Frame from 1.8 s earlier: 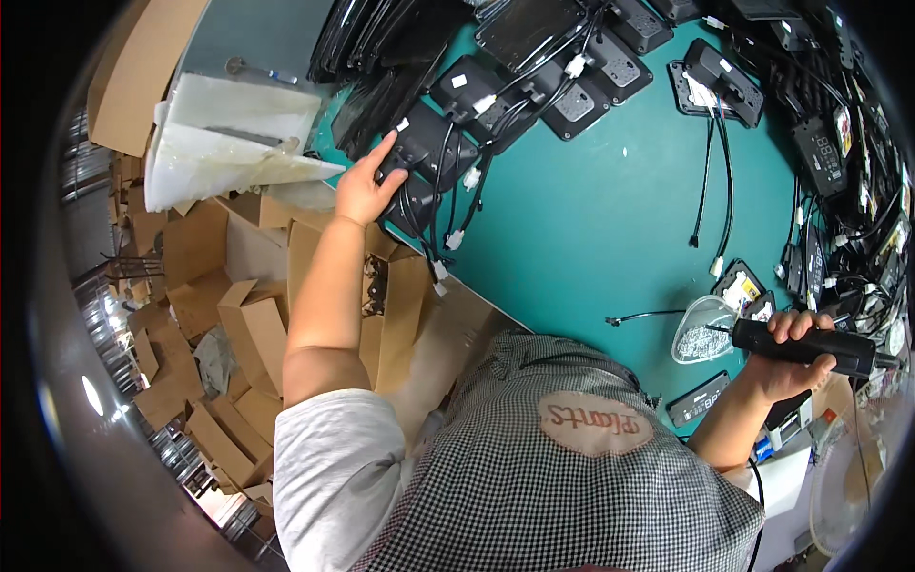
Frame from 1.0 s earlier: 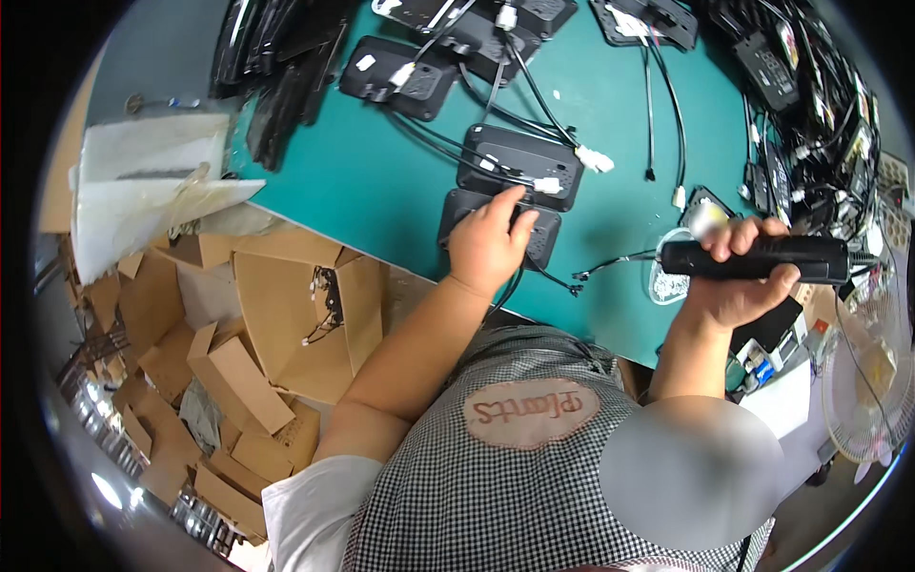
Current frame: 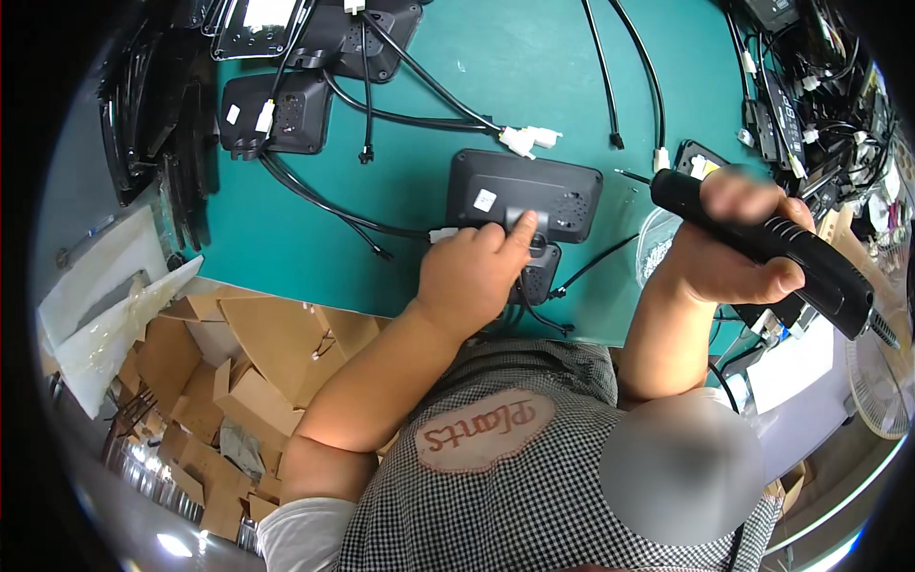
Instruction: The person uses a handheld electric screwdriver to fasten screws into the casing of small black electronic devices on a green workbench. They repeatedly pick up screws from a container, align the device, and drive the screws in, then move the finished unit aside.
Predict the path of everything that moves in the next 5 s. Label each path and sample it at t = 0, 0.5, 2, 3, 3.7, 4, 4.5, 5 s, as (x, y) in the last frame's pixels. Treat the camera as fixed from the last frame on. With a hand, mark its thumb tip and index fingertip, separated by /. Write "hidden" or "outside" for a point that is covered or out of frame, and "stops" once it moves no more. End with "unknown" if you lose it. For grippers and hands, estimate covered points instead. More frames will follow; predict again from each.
black electric screwdriver: (768, 242) (761, 244) (730, 233) (716, 350) (729, 344) (702, 350) (675, 330) (678, 314)
black display unit with cables: (515, 266) (521, 266) (522, 273) (484, 288) stops
left hand: (520, 263)/(532, 220) (517, 258)/(537, 221) (521, 253)/(541, 214) (549, 287)/(559, 280) (575, 312)/(571, 298) (545, 255)/(541, 210) (540, 252)/(533, 207) (542, 249)/(534, 204)
right hand: (794, 303)/(798, 207) (776, 297)/(779, 206) (745, 260)/(743, 191) (761, 424)/(774, 325) (784, 407)/(791, 324) (718, 426)/(746, 329) (664, 393)/(704, 303) (672, 366)/(700, 286)

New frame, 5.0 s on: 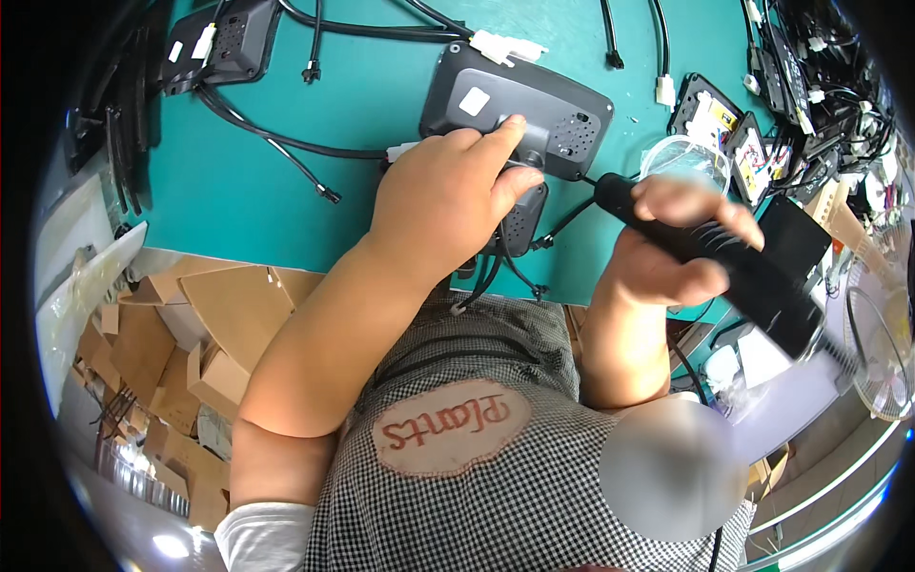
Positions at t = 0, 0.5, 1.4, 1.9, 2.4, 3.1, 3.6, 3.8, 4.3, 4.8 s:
black electric screwdriver: (712, 255) (728, 279) (724, 253) (718, 127) (586, 21) (612, 17) (612, 147) (633, 144) (671, 146) (686, 155)
black display unit with cables: (518, 110) (510, 112) (510, 112) (510, 112) (499, 101) (479, 109) (438, 119) stops
handful of small silver screws: hidden (469, 219) hidden hidden hidden hidden (390, 185) hidden hidden hidden
left hand: (527, 178)/(518, 124) (422, 140)/(524, 144) (489, 220)/(502, 232) (468, 153)/(451, 105) (479, 158)/(463, 103) (441, 134)/(439, 92) (316, 135)/(423, 95) (377, 144)/(442, 118) (419, 152)/(442, 144) (435, 167)/(463, 172)
right hand: (707, 323)/(735, 220) (794, 405)/(813, 257) (817, 352)/(812, 212) (841, 316)/(800, 89) (638, 86)/outside (741, 104)/outside (804, 370)/(680, 37) (820, 347)/(708, 45) (849, 329)/(760, 67) (848, 320)/(767, 79)

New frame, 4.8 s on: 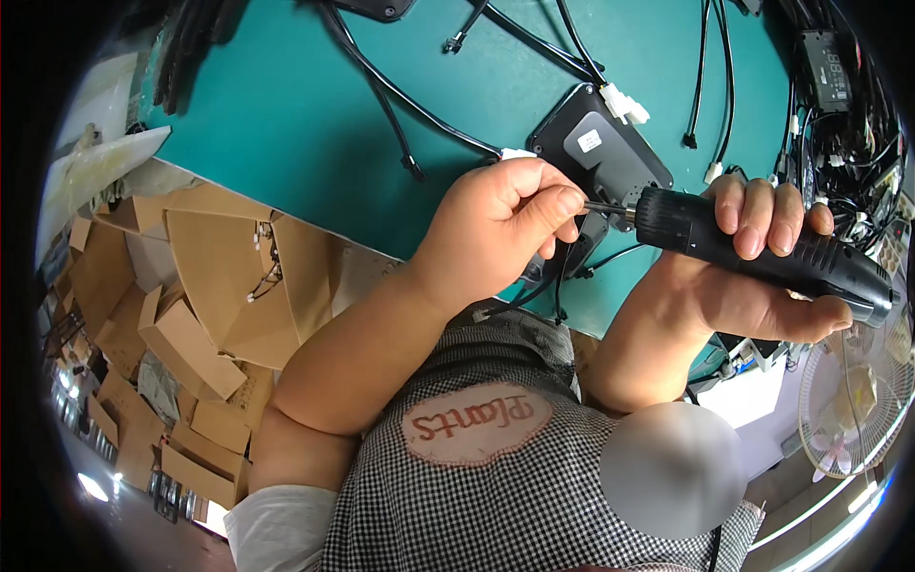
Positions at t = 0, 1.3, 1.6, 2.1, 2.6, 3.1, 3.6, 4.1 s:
black electric screwdriver: (769, 246) (645, 278) (664, 260) (658, 246) (677, 217) (767, 321) (726, 368) (733, 364)
black display unit with cables: (603, 153) (600, 144) (598, 141) (596, 140) (597, 139) (628, 163) stops
left hand: (566, 184)/(577, 196) (567, 216)/(567, 184) (562, 216)/(565, 186) (563, 220)/(559, 202) (566, 227)/(561, 223) (519, 136)/(576, 145) (533, 245)/(564, 234) (569, 305)/(565, 312)
right hand: (834, 351)/(827, 226) (589, 362)/(647, 210) (630, 387)/(697, 201) (613, 356)/(677, 181) (649, 310)/(689, 153) (798, 450)/(836, 317) (750, 471)/(807, 353) (771, 438)/(800, 351)

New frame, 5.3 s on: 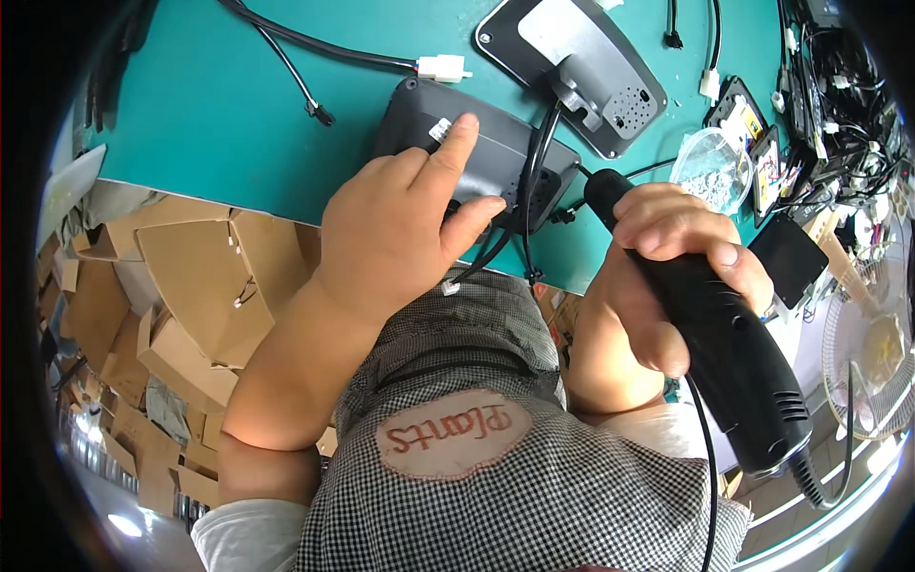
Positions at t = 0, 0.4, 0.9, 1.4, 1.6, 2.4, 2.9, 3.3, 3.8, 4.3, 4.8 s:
black electric screwdriver: (703, 312) (763, 251) (764, 355) (744, 363) (753, 353) (761, 355) (718, 328) (706, 348) (691, 370) (803, 402) (789, 403)
black display unit with cables: (479, 153) (514, 125) (530, 113) (530, 113) (530, 113) (530, 113) (543, 120) (536, 127) (537, 122) (537, 114) (537, 114)
left hand: (483, 208)/(469, 123) (551, 184)/(529, 97) (410, 150)/(542, 144) (513, 240)/(557, 212) (521, 259)/(536, 242) (589, 249)/(598, 211) (542, 196)/(536, 135) (541, 198)/(534, 139) (533, 186)/(537, 132) (632, 210)/(657, 165) (697, 202)/(698, 189)
right hand: (667, 403)/(748, 251) (750, 294)/(792, 185) (799, 460)/(841, 360) (780, 462)/(823, 354) (792, 452)/(824, 348) (790, 448)/(819, 349) (697, 401)/(757, 288) (643, 401)/(719, 296) (615, 374)/(684, 283) (789, 468)/(836, 390) (778, 463)/(819, 394)

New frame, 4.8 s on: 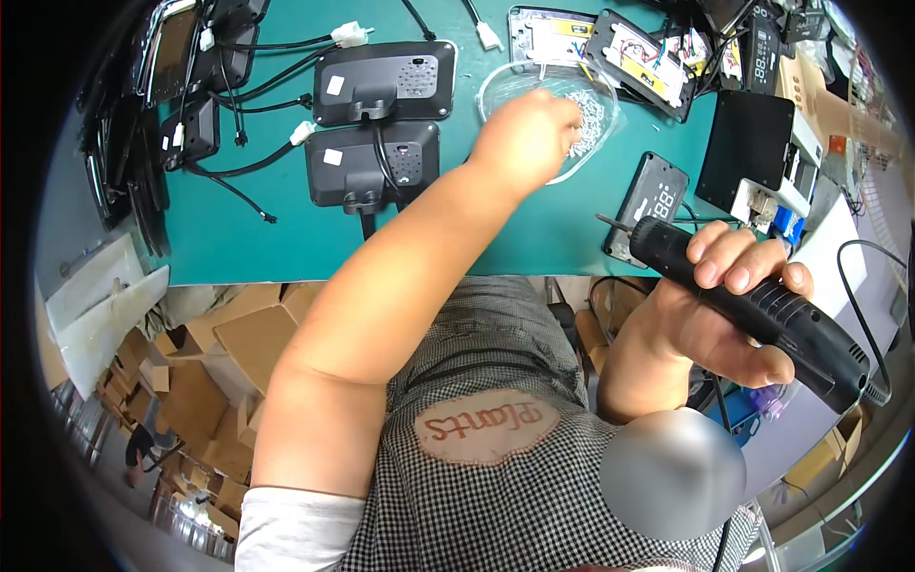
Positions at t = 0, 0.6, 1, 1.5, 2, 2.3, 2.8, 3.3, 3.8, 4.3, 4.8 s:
black electric screwdriver: (755, 303) (764, 271) (639, 235) (408, 216) (329, 212) (288, 226) (315, 212) (310, 189) (282, 150) (232, 166) (275, 149)
left hand: (572, 137)/(570, 125) (546, 154)/(551, 165) (415, 222)/(431, 227) (280, 205)/(297, 217) (257, 227)/(298, 203) (278, 242)/(297, 229) (293, 239)/(312, 242) (286, 222)/(314, 230) (302, 194)/(299, 170) (330, 203)/(316, 174) (273, 196)/(310, 172)
right hand: (777, 409)/(805, 267) (817, 374)/(827, 252) (779, 330)/(719, 156) (531, 327)/(381, 137) (400, 273)/(250, 142) (299, 312)/(231, 181) (351, 281)/(250, 144) (330, 241)/(237, 121) (261, 235)/(236, 100) (231, 226)/(224, 121) (246, 191)/(228, 107)

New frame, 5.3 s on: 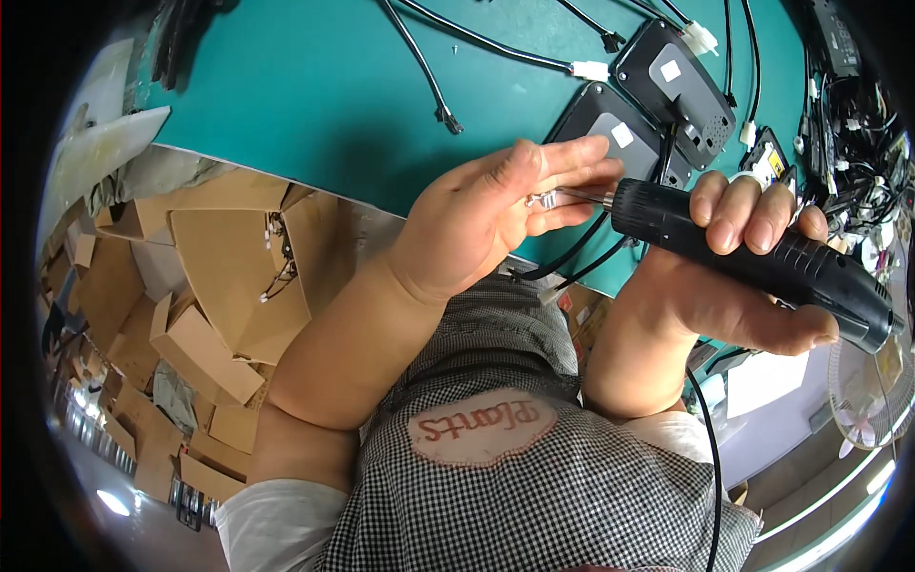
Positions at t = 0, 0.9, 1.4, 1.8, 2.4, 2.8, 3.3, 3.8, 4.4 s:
black electric screwdriver: (761, 252) (769, 284) (764, 273) (714, 268) (705, 236) (811, 318) (831, 370) (859, 414) (877, 344)
left hand: (529, 142)/(596, 144) (564, 187)/(575, 207) (574, 199)/(584, 203) (552, 230)/(565, 195) (552, 226)/(572, 190) (509, 125)/(591, 136) (587, 207)/(627, 198) (608, 232)/(606, 243) outside
right hand: (820, 376)/(824, 228) (822, 385)/(827, 272) (829, 373)/(826, 261) (711, 396)/(759, 228) (687, 336)/(722, 189) (841, 441)/(880, 297) (832, 469)/(893, 340) unknown

